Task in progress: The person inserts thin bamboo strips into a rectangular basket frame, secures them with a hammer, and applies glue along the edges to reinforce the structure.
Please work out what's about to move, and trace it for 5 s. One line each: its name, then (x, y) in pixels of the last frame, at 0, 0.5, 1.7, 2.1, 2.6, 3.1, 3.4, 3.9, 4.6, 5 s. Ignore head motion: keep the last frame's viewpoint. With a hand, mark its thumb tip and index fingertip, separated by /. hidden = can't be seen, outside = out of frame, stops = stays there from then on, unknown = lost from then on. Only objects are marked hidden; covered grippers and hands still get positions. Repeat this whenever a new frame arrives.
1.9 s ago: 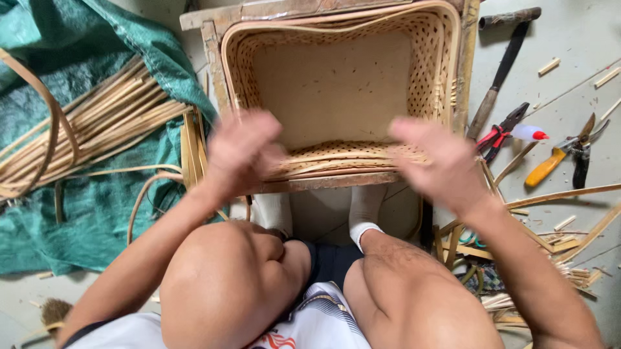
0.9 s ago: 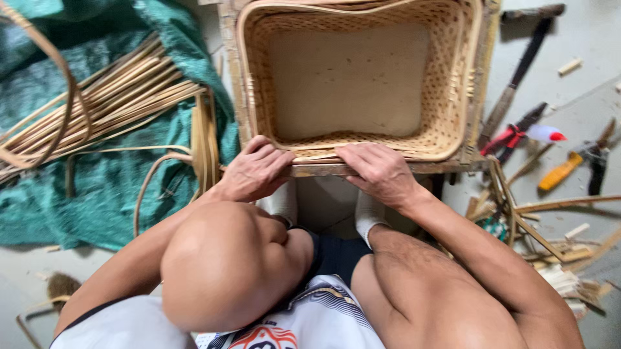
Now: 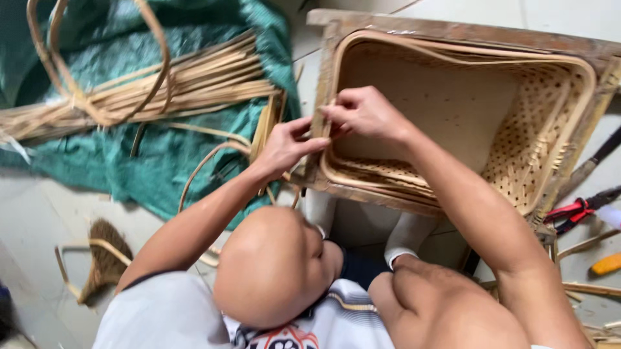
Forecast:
long curved bamboo strip: hidden hidden hidden (257, 139) (452, 109) (527, 125) (517, 132) (491, 119) (340, 107) (454, 75)
left hand: (323, 147)/(325, 123) (330, 112)/(329, 118) (257, 148)/(241, 134) (265, 147)/(260, 146) (394, 134)/(387, 95) (339, 128)/(320, 99) (337, 122)/(322, 97) (324, 127)/(304, 95) (321, 134)/(311, 104) (258, 145)/(254, 140)
right hand: (325, 108)/(329, 117) (355, 48)/(364, 83) (420, 139)/(423, 127) (396, 145)/(395, 126) (442, 42)/outside (405, 31)/(396, 23) (368, 63)/(355, 49) (351, 86)/(335, 73) (339, 112)/(331, 103) (345, 104)/(342, 84)

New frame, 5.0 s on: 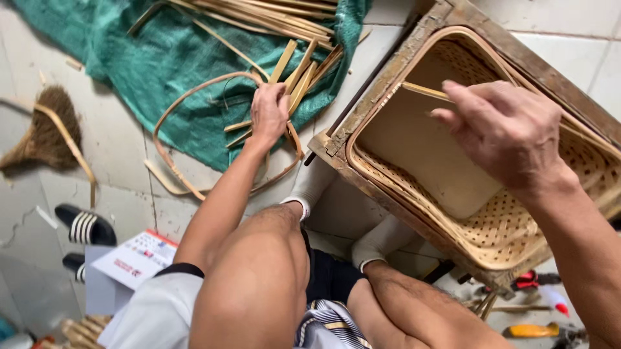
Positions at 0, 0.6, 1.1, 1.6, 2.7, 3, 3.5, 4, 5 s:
long curved bamboo strip: (281, 82) (456, 95) (568, 218) (421, 86) (412, 116) (479, 145) stops
dark-headed hammer: hidden hidden hidden hidden (459, 287) (459, 287) (460, 284) (511, 339) (564, 323)
left hand: (287, 95)/(284, 86) (437, 139)/(456, 102) (405, 123)/(397, 81) (395, 119)/(393, 81) (401, 123)/(420, 100) (460, 187)/(468, 175) (448, 257)/(490, 238) (452, 247)/(496, 253) (454, 243)/(498, 253)
right hand: (438, 111)/(449, 89) (506, 74)/(527, 51) (550, 99)/(538, 95) (455, 115)/(453, 88) (445, 132)/(438, 117) outside (431, 271)/(442, 276) (472, 329)/(475, 331) (510, 314)/(531, 301)

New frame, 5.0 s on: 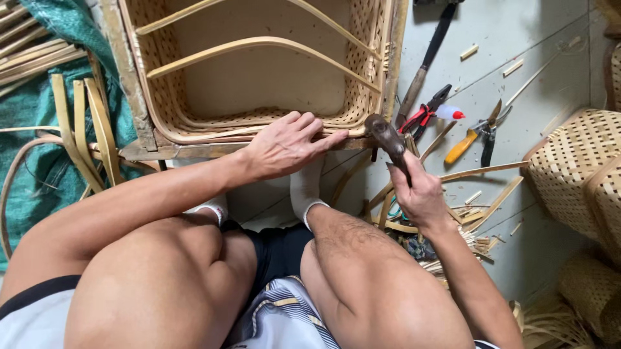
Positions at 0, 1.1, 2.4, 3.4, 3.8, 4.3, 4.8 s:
dark-headed hammer: (396, 153) (417, 142) (418, 11) outside outside (103, 47) (311, 173)
left hand: (316, 149)/(346, 129) (307, 164)/(312, 138) outside outside (126, 20)/outside (127, 112)/(136, 91) (225, 157)/(210, 115)
right hand: (397, 168)/(404, 144) (402, 156)/(404, 146) (411, 48)/(413, 25) outside outside (156, 67)/(141, 41) (334, 188)/(321, 158)

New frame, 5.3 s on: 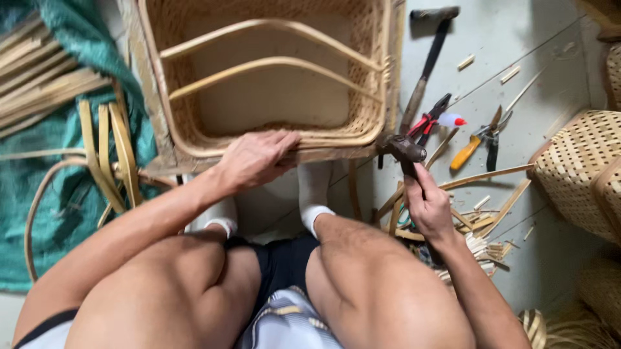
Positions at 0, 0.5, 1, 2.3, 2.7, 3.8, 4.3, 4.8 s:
dark-headed hammer: (408, 167) (411, 112) (396, 190) (388, 193) stops
short curved bamboo strip: hidden hidden hidden (350, 40) (368, 103) (360, 103) (360, 91) (355, 89)
left hand: (292, 166)/(297, 138) (285, 168)/(293, 140) (237, 153)/(224, 115) (325, 116)/(329, 87) (310, 183)/(317, 149) (311, 172)/(317, 147) unknown
right hand: (410, 183)/(412, 163) (412, 135)/(408, 119) (353, 214)/(355, 193) (351, 49)/(373, 0) (387, 10)/outside (369, 19)/outside (354, 8)/outside (343, 8)/outside

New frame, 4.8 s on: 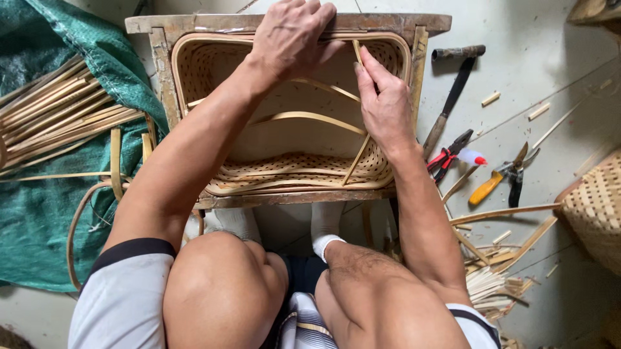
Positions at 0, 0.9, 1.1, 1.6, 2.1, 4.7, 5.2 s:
short curved bamboo strip: (368, 138) (340, 78) stops
short curved bamboo strip: hidden (117, 181) (76, 177) (370, 143) (343, 146) (342, 135) (340, 54)
left hand: (339, 44)/(320, 16) (146, 197)/(136, 195) (116, 205)/(105, 201) (311, 212)/(319, 176) (308, 205)/(317, 181) (315, 28)/(302, 7) (163, 178)/(149, 173)
right hand: (358, 66)/(363, 45) (348, 108)/(335, 93) (276, 127)/(263, 98) (400, 40)/(384, 29) (345, 65)/(350, 39) (322, 56)/(325, 31) (306, 81)/(297, 56)

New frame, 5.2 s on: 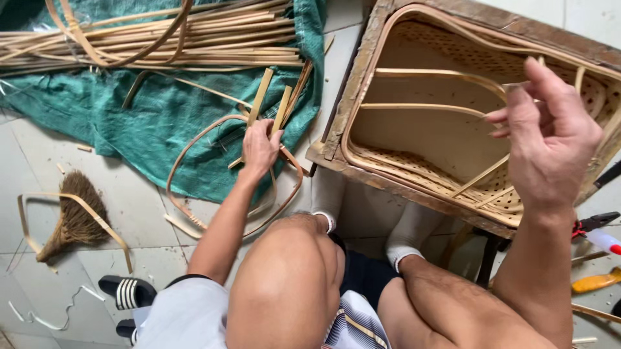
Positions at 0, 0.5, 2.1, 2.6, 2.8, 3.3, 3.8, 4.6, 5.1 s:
short curved bamboo strip: (278, 121) (524, 102) (489, 153) (488, 146) (487, 149) (500, 120) stops
short curved bamboo strip: (255, 111) (255, 111) (255, 111) (255, 111) (255, 111) (255, 111) (255, 81) (247, 70) (247, 70)
short curved bamboo strip: hidden hidden hidden hidden hidden hidden hidden (439, 27) (467, 148)
left hand: (281, 132)/(272, 123) (447, 157)/(450, 131) unknown
right hand: (522, 93)/(526, 68) (524, 90)/(575, 44) (492, 71)/(517, 41) (491, 67)/(512, 40) (493, 63)/(512, 38) (546, 85)/(551, 61) (489, 87)/(502, 58) (417, 100)/(461, 35) (524, 57)/(540, 24)

